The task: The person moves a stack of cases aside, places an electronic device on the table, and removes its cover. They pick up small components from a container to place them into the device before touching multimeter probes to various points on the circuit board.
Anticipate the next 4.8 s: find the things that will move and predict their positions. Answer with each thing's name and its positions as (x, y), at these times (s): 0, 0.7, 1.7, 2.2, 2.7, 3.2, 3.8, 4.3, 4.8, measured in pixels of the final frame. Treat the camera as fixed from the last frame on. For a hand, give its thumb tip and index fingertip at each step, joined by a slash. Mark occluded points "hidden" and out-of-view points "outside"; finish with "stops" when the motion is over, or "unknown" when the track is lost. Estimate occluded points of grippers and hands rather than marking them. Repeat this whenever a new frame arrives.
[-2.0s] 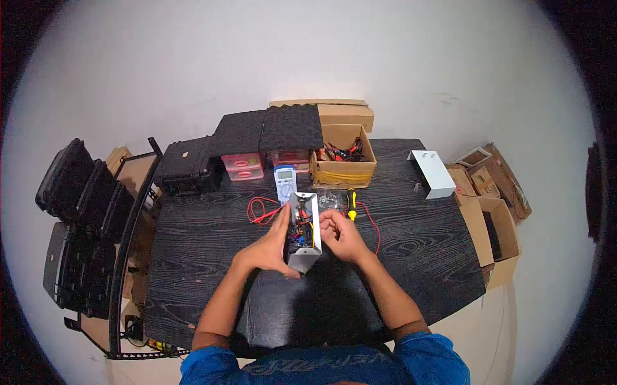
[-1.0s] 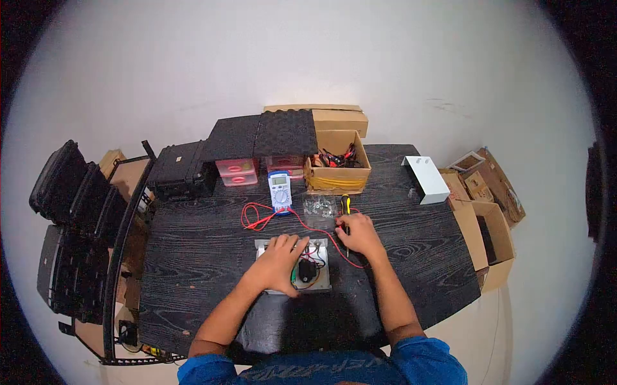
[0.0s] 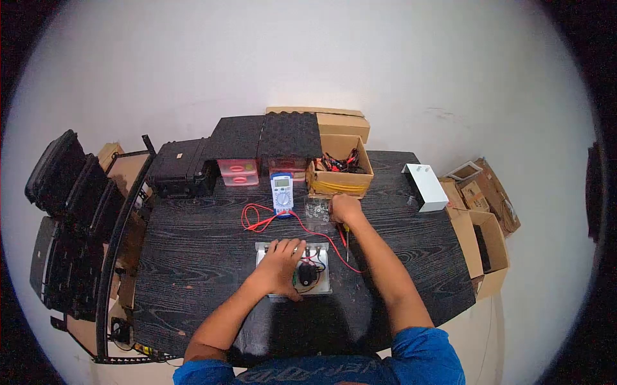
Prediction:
small metal screw: hidden hidden (305, 238) (305, 242) (305, 245) (303, 249) (306, 253) (305, 252) (304, 246)
left hand: (298, 298)/(303, 243) (298, 297)/(302, 242) (302, 248)/(299, 231) (300, 247)/(301, 238) (300, 251)/(302, 240) (300, 254)/(301, 247) (303, 255)/(300, 251) (304, 254)/(301, 250) (300, 250)/(300, 244)
right hand: (336, 212)/(335, 208) (322, 200)/(325, 201) (309, 234)/(307, 233) (306, 243)/(307, 239) (307, 248)/(307, 244) (315, 246)/(313, 239) (319, 213)/(318, 212) (319, 213)/(321, 209) (311, 237)/(306, 234)

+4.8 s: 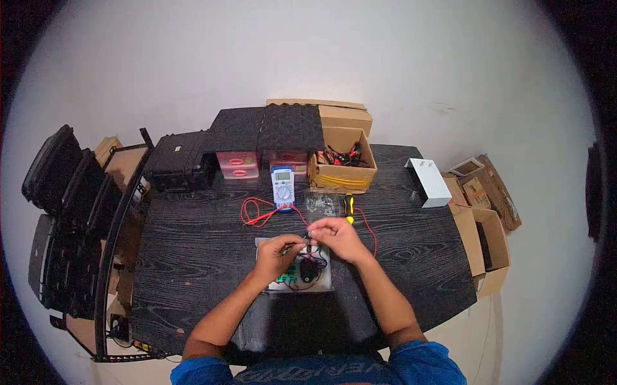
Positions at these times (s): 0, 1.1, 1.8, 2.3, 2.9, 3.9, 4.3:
left hand: (301, 247)/(301, 240) (301, 249)/(301, 245) (302, 250)/(301, 247) (304, 256)/(302, 250) (306, 253)/(306, 245) (303, 261)/(304, 256) (304, 269)/(306, 261)
right hand: (313, 233)/(308, 229) (311, 239)/(308, 235) (308, 245)/(306, 238) (311, 250)/(309, 244) (309, 248)/(313, 240) (314, 276)/(315, 259) (314, 279)/(316, 260)

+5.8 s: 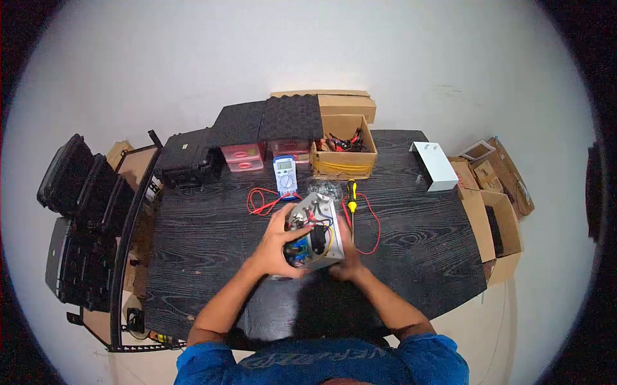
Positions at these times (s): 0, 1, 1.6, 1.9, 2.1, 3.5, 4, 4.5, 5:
open metal electronic device with circuit board: (313, 233) (301, 234) (297, 236) stops
left hand: (303, 271)/(312, 229) (302, 262)/(293, 227) (287, 264)/(308, 226) stops
right hand: (320, 265)/(333, 221) (302, 276)/(309, 230) (303, 276)/(310, 233) (336, 196)/(336, 184) (339, 190)/(338, 186) (336, 185)/(333, 184) (340, 187)/(333, 183) (335, 177)/(335, 175) (325, 189)/(316, 188)

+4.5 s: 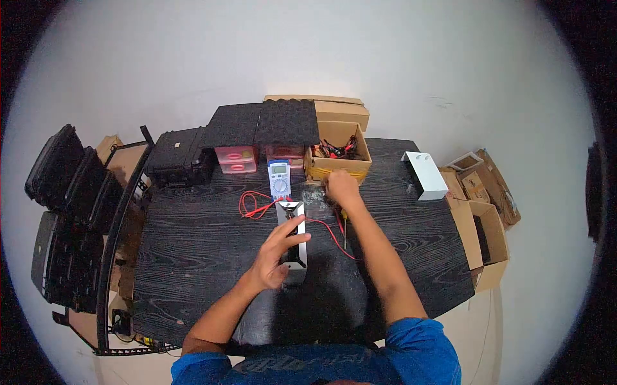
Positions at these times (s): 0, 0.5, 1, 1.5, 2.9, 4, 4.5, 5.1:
right hand: (329, 184)/(329, 181) (318, 195)/(309, 193) (308, 199)/(307, 198) (308, 201)/(307, 199) (307, 235)/(310, 227) (309, 237)/(309, 235) (306, 244)/(305, 240) (307, 237)/(306, 230)

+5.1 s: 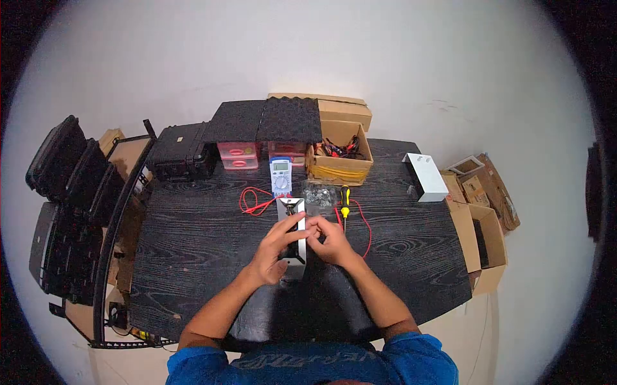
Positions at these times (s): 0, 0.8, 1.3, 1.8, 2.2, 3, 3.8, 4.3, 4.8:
open metal electronic device with circuit board: (292, 241) (293, 241) (307, 237) (309, 247) (296, 255) (293, 257) (288, 274) (296, 260) (298, 253)
left hand: (288, 264)/(307, 229) (288, 263)/(308, 229) (299, 275)/(294, 207) (291, 277)/(291, 208) (285, 281)/(297, 223) (260, 266)/(263, 222) (269, 257)/(284, 238) (292, 239)/(309, 225) (296, 208)/(300, 194)
right hand: (306, 234)/(306, 227) (305, 233)/(306, 232) (325, 215)/(321, 205) (334, 209)/(334, 211) (315, 231)/(312, 225) (322, 259)/(328, 245) (317, 288)/(315, 251) (322, 285)/(315, 241) (340, 228)/(343, 209)

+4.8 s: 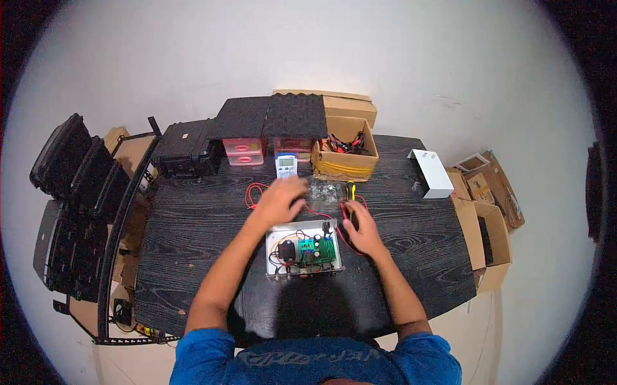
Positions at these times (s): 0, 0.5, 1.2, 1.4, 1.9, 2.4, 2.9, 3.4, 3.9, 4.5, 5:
yellow and black screwdriver: (351, 195) (356, 202) (355, 203) (354, 205) (379, 203) stops
red multimeter probe: (264, 202) (264, 202) (264, 202) (264, 202) (264, 202) (264, 202) (257, 188) (289, 211) (301, 221) stops
red multimeter probe: (344, 211) (344, 211) (344, 211) (344, 211) (344, 211) (351, 210) (363, 200) (351, 223) (347, 225) stops
left hand: (302, 204)/(306, 189) (284, 181)/(291, 174) (284, 183)/(289, 176) (285, 184)/(289, 174) (285, 182)/(284, 169) (263, 205)/(259, 198) (255, 196)/(252, 198) (296, 216)/(295, 215) (306, 229)/(305, 226) (310, 234)/(307, 233) (307, 233)/(305, 232)
right hand: (345, 224)/(349, 204) (354, 219)/(353, 209) (351, 215)/(356, 212) (352, 212)/(356, 206) (379, 208)/(381, 203) (347, 215)/(352, 204) (361, 205)/(358, 204) (346, 227)/(344, 223) (340, 230)/(339, 227) stops

